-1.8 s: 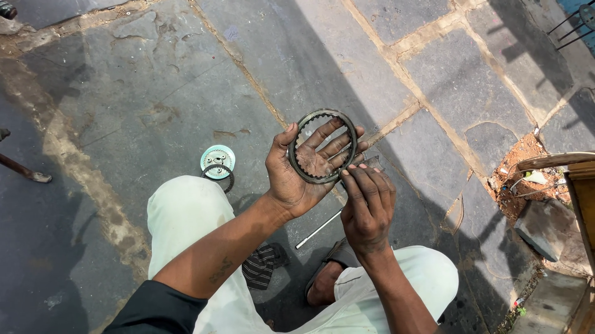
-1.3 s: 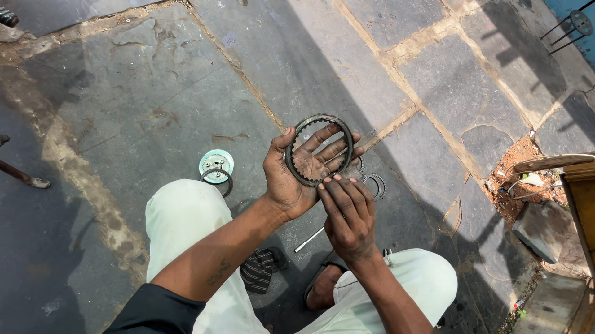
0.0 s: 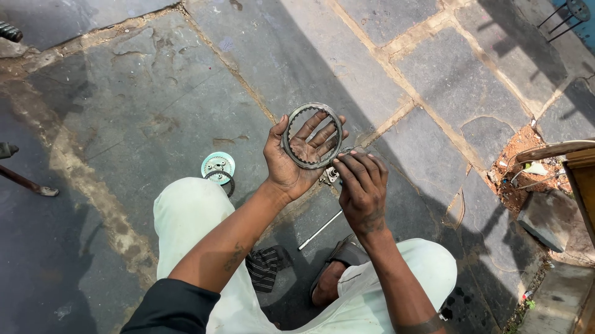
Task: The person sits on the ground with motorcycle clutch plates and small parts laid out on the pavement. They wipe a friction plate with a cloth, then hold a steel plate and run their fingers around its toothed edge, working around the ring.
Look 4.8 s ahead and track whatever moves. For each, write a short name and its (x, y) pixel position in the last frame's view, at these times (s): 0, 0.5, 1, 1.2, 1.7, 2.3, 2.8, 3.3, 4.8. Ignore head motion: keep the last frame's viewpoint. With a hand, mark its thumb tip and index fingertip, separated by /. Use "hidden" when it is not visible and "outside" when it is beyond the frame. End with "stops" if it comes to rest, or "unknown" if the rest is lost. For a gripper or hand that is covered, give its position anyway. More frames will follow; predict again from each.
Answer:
toothed steel clutch plate: (312, 136) (319, 148) (312, 170) (314, 174) (315, 177) (317, 182) (315, 172) (312, 173) (326, 172)
small brown sandpaper piece: hidden hidden hidden hidden hidden (331, 202) (326, 187) (332, 193) (349, 190)
left hand: (282, 118)/(327, 111) (282, 126)/(330, 118) (281, 150)/(324, 143) (286, 154)/(327, 149) (290, 155)/(329, 153) (294, 158)/(333, 161) (289, 148)/(331, 152) (287, 151)/(330, 153) (300, 149)/(346, 153)
right hand: (342, 171)/(334, 160) (341, 184)/(332, 174) (336, 209)/(316, 197) (336, 216)/(314, 202) (327, 212)/(313, 199) (327, 218)/(316, 204) (325, 203)/(317, 194) (331, 207)/(321, 197) (336, 211)/(327, 201)

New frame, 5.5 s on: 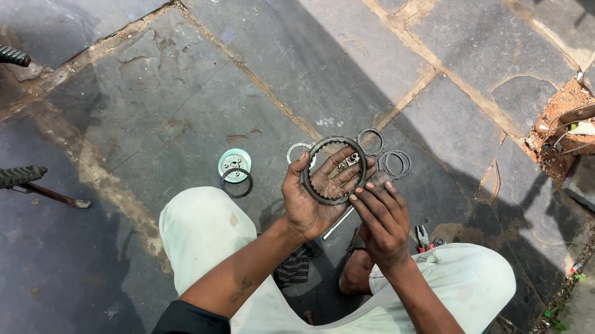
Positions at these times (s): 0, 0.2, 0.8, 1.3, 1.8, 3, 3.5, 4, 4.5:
small brown sandpaper piece: (376, 182) (374, 185) (378, 189) (358, 193) (366, 184) (359, 191) (377, 181) (368, 186) (370, 191)
left hand: (303, 154)/(355, 151) (303, 155)/(354, 154) (310, 166)/(346, 145) (310, 155)/(342, 139) (306, 156)/(351, 145) stops
right hand: (358, 212)/(347, 200) (357, 212)/(347, 199) (372, 202)/(365, 194) (346, 216)/(337, 208) (355, 208)/(345, 197) (351, 210)/(341, 201) (359, 204)/(348, 193) (356, 207)/(345, 195) (354, 212)/(344, 205)

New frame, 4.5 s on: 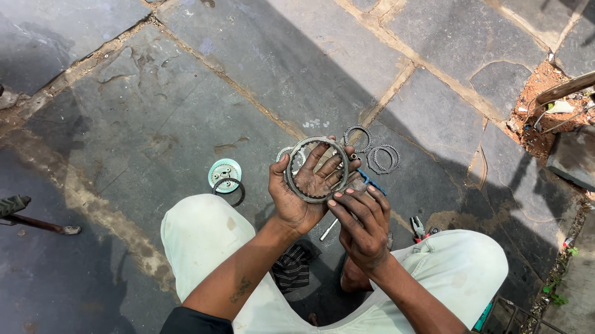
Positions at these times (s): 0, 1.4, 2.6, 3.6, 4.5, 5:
small brown sandpaper piece: (353, 186) (349, 183) (382, 188) (343, 192) (348, 186) (357, 179)
right hand: (340, 209)/(329, 202) (336, 208)/(324, 202) (373, 190)/(388, 173) (338, 212)/(327, 202) (339, 208)/(329, 199) (345, 205)/(336, 198)

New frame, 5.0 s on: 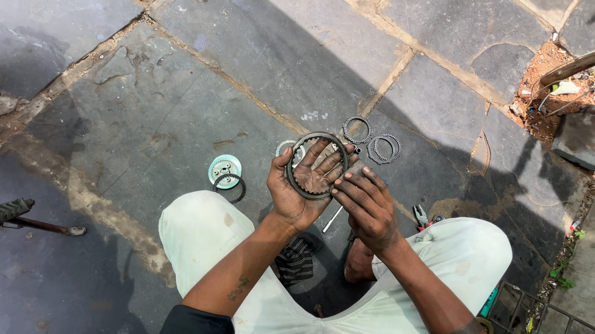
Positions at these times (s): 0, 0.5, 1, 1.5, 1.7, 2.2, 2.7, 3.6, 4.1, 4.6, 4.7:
small brown sandpaper piece: (353, 172) (355, 169) (368, 166) (355, 171) (352, 172) (352, 168) (356, 167) (366, 167) (362, 166) (378, 173) (379, 174)
left hand: (287, 150)/(333, 138) (284, 147)/(332, 136) (289, 149)/(338, 135) (287, 146)/(330, 132) (288, 147)/(330, 134) (284, 143)/(331, 134) (284, 143)/(329, 135) (283, 143)/(327, 136) (284, 144)/(329, 135) (293, 156)/(331, 133) (289, 155)/(323, 129)
right hand: (342, 198)/(333, 191) (344, 196)/(334, 191) (357, 187)/(349, 184) (343, 194)/(334, 190) (340, 196)/(332, 192) (344, 192)/(334, 187) (344, 195)/(333, 190) (352, 188)/(342, 182) (347, 193)/(336, 188) (366, 177)/(364, 169) (368, 177)/(368, 169)

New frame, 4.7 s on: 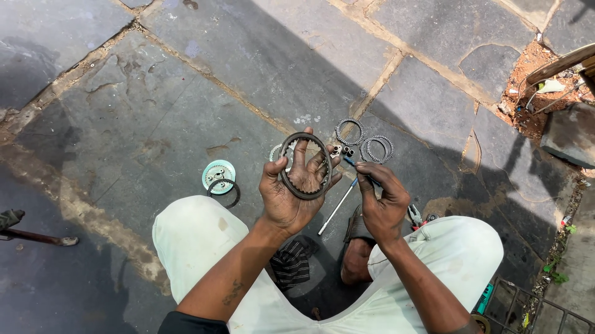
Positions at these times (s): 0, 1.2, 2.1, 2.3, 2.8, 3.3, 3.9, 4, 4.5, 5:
toothed steel clutch plate: (305, 166) (299, 165) (302, 165) (301, 166) (300, 165) (301, 165) (302, 168) (300, 167) (297, 178) (299, 177)
small brown sandpaper piece: (368, 173) (327, 179) (324, 181) (334, 175) (334, 174) (322, 186) (332, 175) (322, 181) (328, 186) hidden
left hand: (277, 158)/(311, 131) (277, 166)/(309, 134) (277, 165)/(313, 136) (276, 163)/(313, 136) (272, 155)/(311, 138) (274, 155)/(314, 140) (272, 155)/(313, 141) (272, 155)/(313, 140) (264, 172)/(307, 144) (256, 172)/(302, 140)
right hand: (358, 177)/(357, 170) (320, 199)/(312, 192) (320, 200)/(310, 194) (327, 197)/(316, 187) (324, 197)/(314, 188) (319, 203)/(309, 195) (325, 194)/(315, 186) (320, 200)/(309, 192) (329, 198)/(319, 192) (333, 199)/(327, 195)

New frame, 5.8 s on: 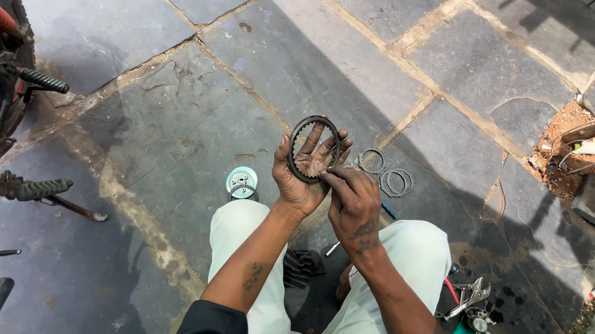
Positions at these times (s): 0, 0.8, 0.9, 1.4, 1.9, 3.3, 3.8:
small brown sandpaper piece: hidden hidden hidden hidden (329, 163) (343, 155) (332, 164)
left hand: (280, 137)/(326, 124) (271, 143)/(313, 125) (274, 143)/(315, 127) (276, 144)/(314, 130) (271, 140)/(313, 120) (277, 138)/(319, 121) (281, 137)/(325, 121)
right hand: (333, 185)/(324, 174) (327, 180)/(320, 170) (329, 182)/(320, 172) (328, 184)/(319, 173) (323, 184)/(312, 176) (332, 180)/(321, 169) (325, 185)/(315, 174)

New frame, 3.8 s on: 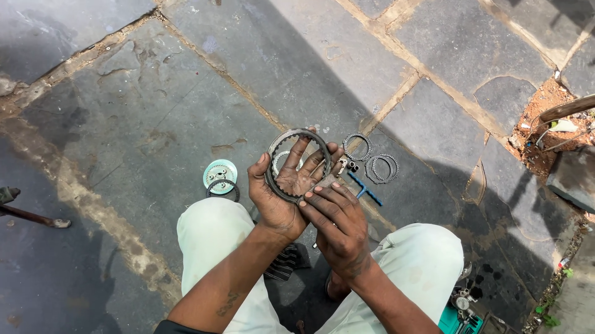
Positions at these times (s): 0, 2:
left hand: (261, 157)/(313, 134) (288, 150)/(293, 125)
right hand: (316, 209)/(304, 199) (287, 198)/(286, 176)

